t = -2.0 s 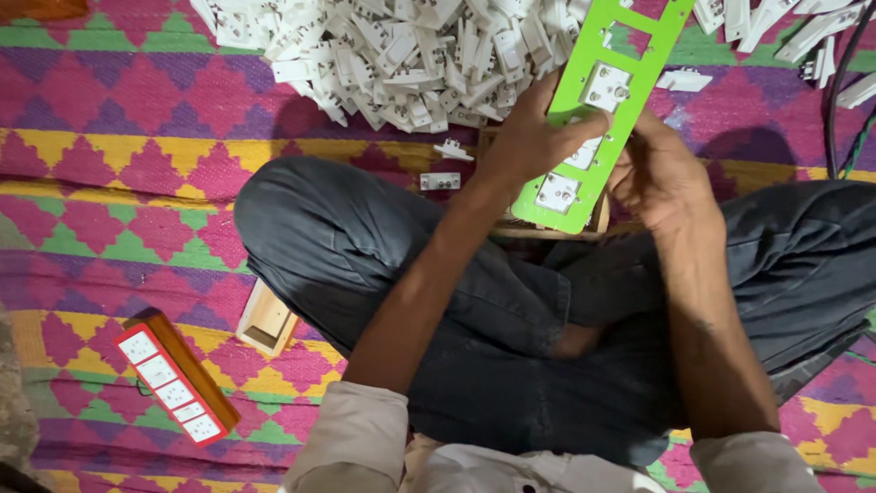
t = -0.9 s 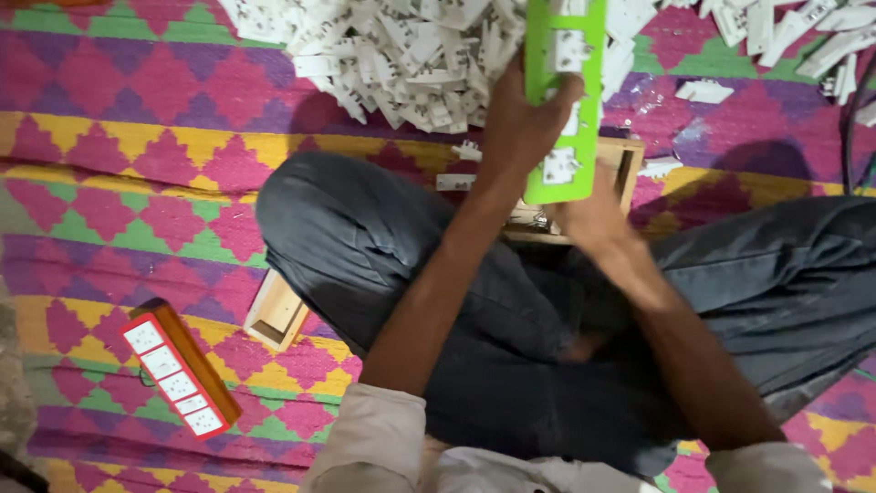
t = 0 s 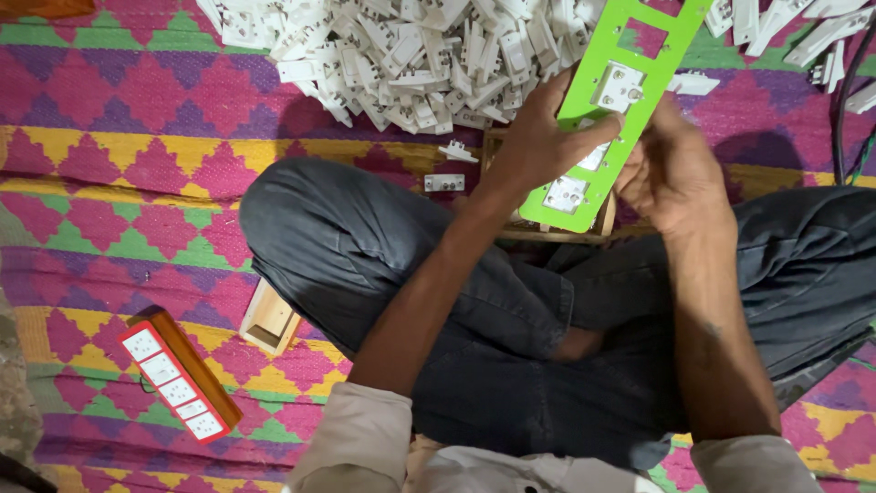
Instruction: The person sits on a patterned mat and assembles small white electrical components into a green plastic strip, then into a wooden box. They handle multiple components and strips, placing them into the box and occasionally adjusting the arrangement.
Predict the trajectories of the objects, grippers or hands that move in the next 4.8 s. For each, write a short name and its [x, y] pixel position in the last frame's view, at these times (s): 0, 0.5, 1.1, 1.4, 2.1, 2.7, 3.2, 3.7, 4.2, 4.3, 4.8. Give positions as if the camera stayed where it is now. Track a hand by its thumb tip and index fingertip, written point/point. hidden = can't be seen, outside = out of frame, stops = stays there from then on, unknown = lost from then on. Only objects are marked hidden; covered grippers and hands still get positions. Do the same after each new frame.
green plastic faceplate strip: [615, 99] [535, 61] [586, 96] [583, 103] [579, 88] [546, 76] [548, 90] [582, 114] [505, 64] [492, 65] [511, 77]
narrow white switch module: hidden hidden hidden hidden hidden hidden [681, 65] [663, 72] [510, 30] stops
left hand: [615, 126]/[611, 90] [542, 78]/[534, 40] [590, 115]/[595, 85] [582, 121]/[588, 90] [584, 116]/[579, 96] [561, 96]/[551, 43] [568, 75]/[567, 64] [600, 103]/[581, 63] [517, 60]/[501, 17] [500, 50]/[474, 7] [521, 59]/[491, 16]
right hand: [668, 88]/[620, 115] [622, 172]/[606, 166] [625, 92]/[621, 87] [611, 103]/[606, 103] [595, 123]/[612, 106] [609, 13]/[632, 10] [681, 80]/[667, 43] [666, 88]/[666, 83] [552, 187]/[532, 167] [516, 197]/[509, 179] [517, 225]/[521, 214]

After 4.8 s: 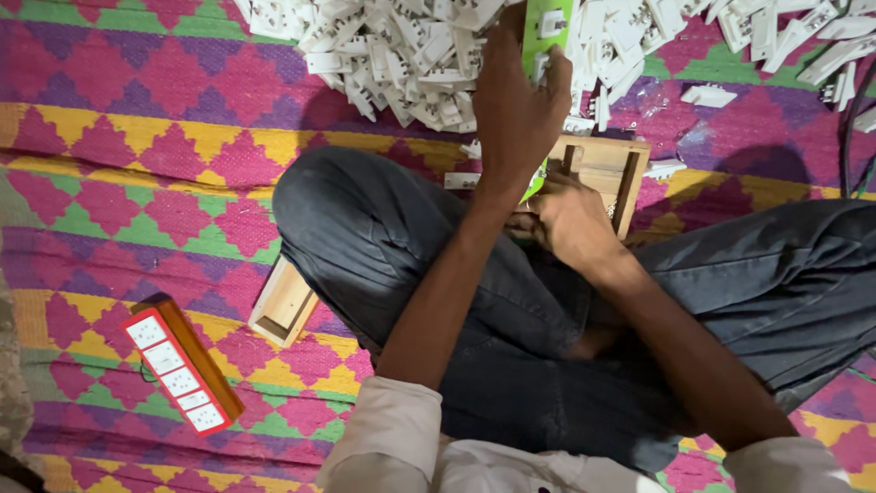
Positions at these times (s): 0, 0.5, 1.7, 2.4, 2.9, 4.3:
green plastic faceplate strip: [545, 71] [537, 75] [605, 137] [592, 146] [591, 136] [565, 136]
narrow white switch module: [552, 23] [539, 19] [627, 99] [621, 104] [623, 93] [583, 92]
left hand: [556, 53]/[529, 8] [550, 47]/[523, 12] [628, 130]/[634, 101] [622, 132]/[625, 92] [620, 123]/[633, 88] [587, 114]/[584, 83]
right hand: [533, 226]/[537, 215] [553, 213]/[543, 201] [650, 112]/[642, 101] [658, 101]/[619, 108] [646, 92]/[614, 102] [611, 164]/[608, 152]

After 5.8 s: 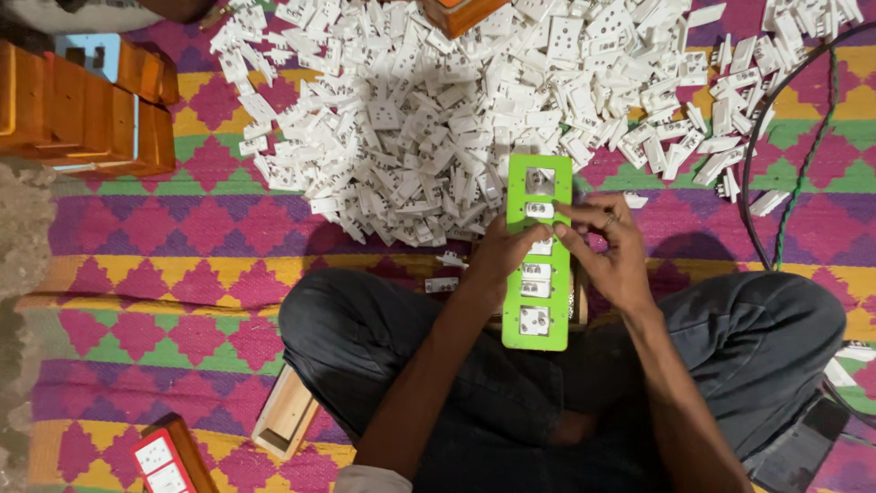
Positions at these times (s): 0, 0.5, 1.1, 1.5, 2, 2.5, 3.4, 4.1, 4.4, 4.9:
green plastic faceplate strip: [538, 252] [529, 238] [509, 218] [504, 229] [503, 232] [531, 257] [506, 224] [526, 246] [539, 256] [534, 253]
narrow white switch module: [539, 211] [521, 197] [513, 171] [498, 186] [494, 189] [550, 207] [519, 187] [545, 210] [561, 226] [557, 222]
square white socket module: hidden hidden hidden hidden hidden hidden [527, 153] [564, 177] [584, 194] [577, 191]
left hand: [546, 232]/[551, 221] [537, 216]/[524, 176] [469, 174]/[519, 153] [465, 175]/[503, 167] [466, 178]/[497, 171] [515, 191]/[574, 199] [486, 176]/[524, 167] [505, 192]/[561, 195] [524, 200]/[582, 221] [525, 203]/[567, 194]
right hand: [561, 235]/[564, 215] [565, 220]/[575, 206] [579, 165]/[590, 155] [616, 155]/[631, 146] [561, 61]/[607, 40] [613, 212]/[610, 213] [527, 288]/[515, 282] [555, 245]/[549, 220] [588, 213]/[593, 195] [613, 193]/[597, 185]

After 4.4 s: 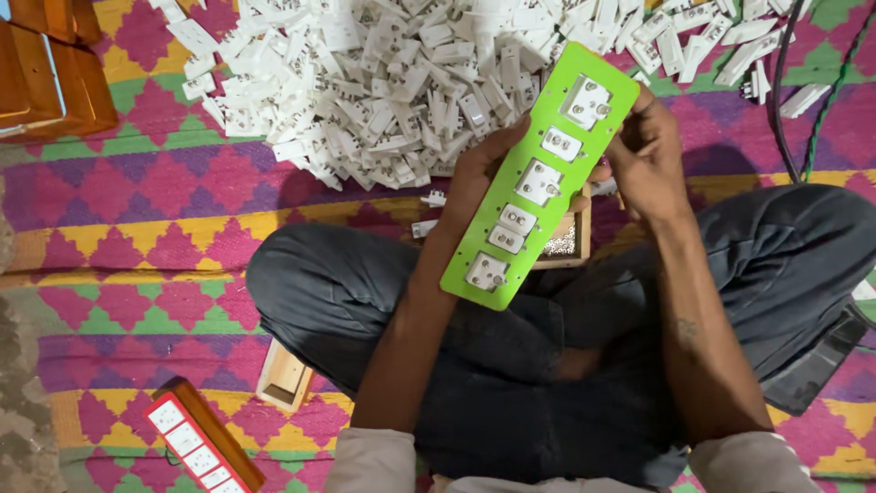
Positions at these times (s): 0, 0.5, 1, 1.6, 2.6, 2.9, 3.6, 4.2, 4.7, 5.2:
green plastic faceplate strip: [538, 181] [532, 178] [503, 163] [531, 179] [532, 176] [540, 196] [502, 73] [489, 81] [497, 79] [516, 78]
narrow white switch module: [561, 144] [557, 140] [507, 125] [545, 142] [546, 134] [569, 159] [510, 121] [498, 126] [503, 126] [521, 127]
square white socket module: [587, 103] [580, 99] [511, 90] [557, 110] [556, 101] [588, 130] [519, 159] [510, 161] [515, 163] [527, 165]
left hand: [517, 117]/[586, 136] [519, 121]/[568, 105] [479, 105]/[509, 97] [514, 118]/[554, 126] [505, 121]/[554, 124] [541, 122]/[587, 137] [523, 110]/[486, 78] [519, 112]/[477, 79] [522, 115]/[486, 82] [530, 112]/[496, 78]
right hand: [593, 127]/[598, 104] [622, 99]/[603, 91] [569, 225]/[564, 228] [589, 128]/[586, 117] [578, 137]/[583, 132] [619, 107]/[589, 127] [522, 211]/[523, 207] [509, 218]/[501, 207] [529, 200]/[518, 183] [551, 161]/[539, 169]

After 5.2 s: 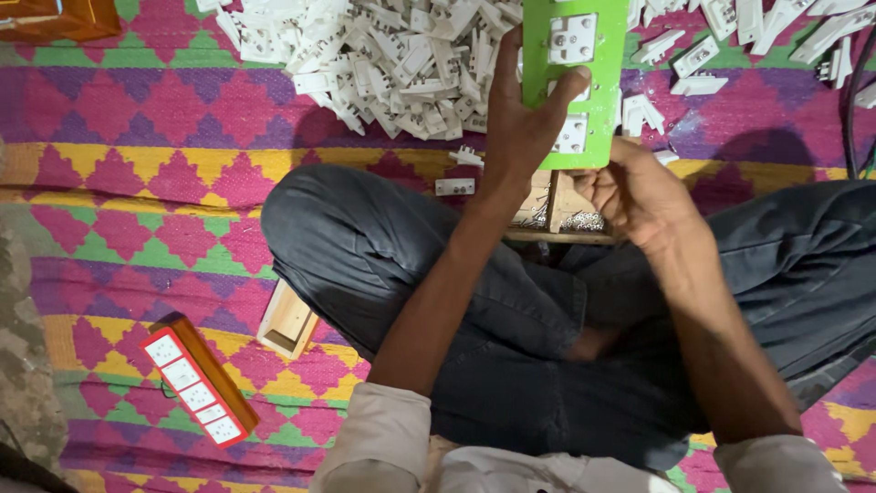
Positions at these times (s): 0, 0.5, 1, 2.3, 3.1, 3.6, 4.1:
green plastic faceplate strip: [574, 32] [582, 32] [526, 31] [553, 29] [561, 27] [538, 30] [536, 30]
narrow white switch module: [569, 89] [557, 79] [545, 69] [561, 78] [568, 74] [551, 73] [550, 68]
square white socket module: [569, 133] [579, 116] [553, 110] [562, 121] [566, 119] [552, 115] [550, 112]
left hand: [584, 73]/[550, 29] [580, 59]/[548, 9] [530, 55]/[493, 21] [551, 60]/[522, 12] [557, 51]/[532, 14] [538, 56]/[517, 27] [538, 51]/[506, 14]
right hand: [592, 131]/[577, 138] [625, 149]/[634, 160] [571, 163]/[572, 159] [591, 125]/[589, 124] [586, 126]/[590, 111] [567, 139]/[588, 124] [573, 132]/[585, 128]

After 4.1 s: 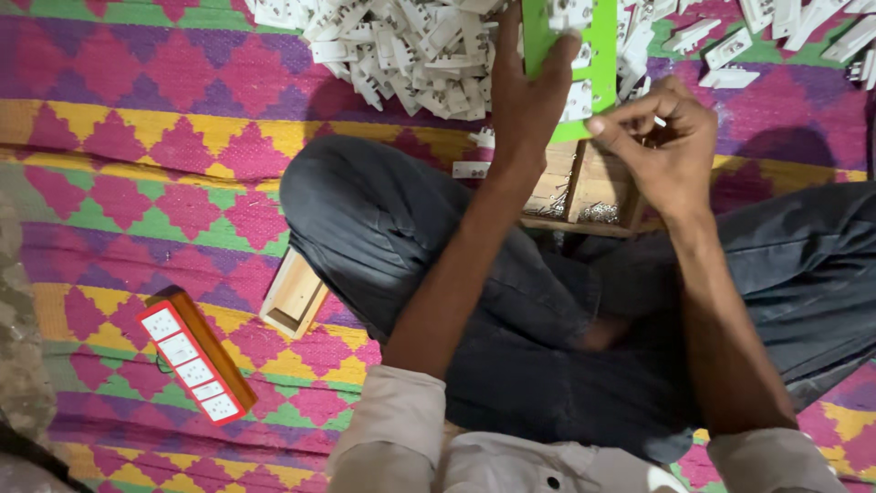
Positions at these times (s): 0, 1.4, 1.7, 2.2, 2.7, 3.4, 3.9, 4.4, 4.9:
green plastic faceplate strip: [569, 14] [639, 29] [611, 17] [574, 13] [611, 24] [612, 22] [594, 21] [600, 17] [517, 11]
narrow white switch module: [580, 55] [613, 86] [601, 74] [582, 55] hidden hidden [594, 75] [601, 70] hidden
square white socket module: [576, 100] [598, 133] [592, 114] [577, 101] [598, 123] [599, 123] [586, 120] [589, 115] [554, 67]
left hand: [571, 35]/outside [639, 68]/[609, 0] [608, 49]/outside [580, 34]/outside [607, 62]/[569, 0] [608, 57]/[576, 1] [599, 55]/[576, 16] [601, 56]/[578, 15] [540, 5]/outside
right hand: [599, 122]/[611, 119] [637, 98]/[637, 93] [649, 87]/[634, 90] [548, 155]/[561, 150] [629, 88]/[625, 88] [631, 82]/[627, 82] [619, 92]/[644, 89] [608, 96]/[623, 86] [552, 185]/[540, 174]

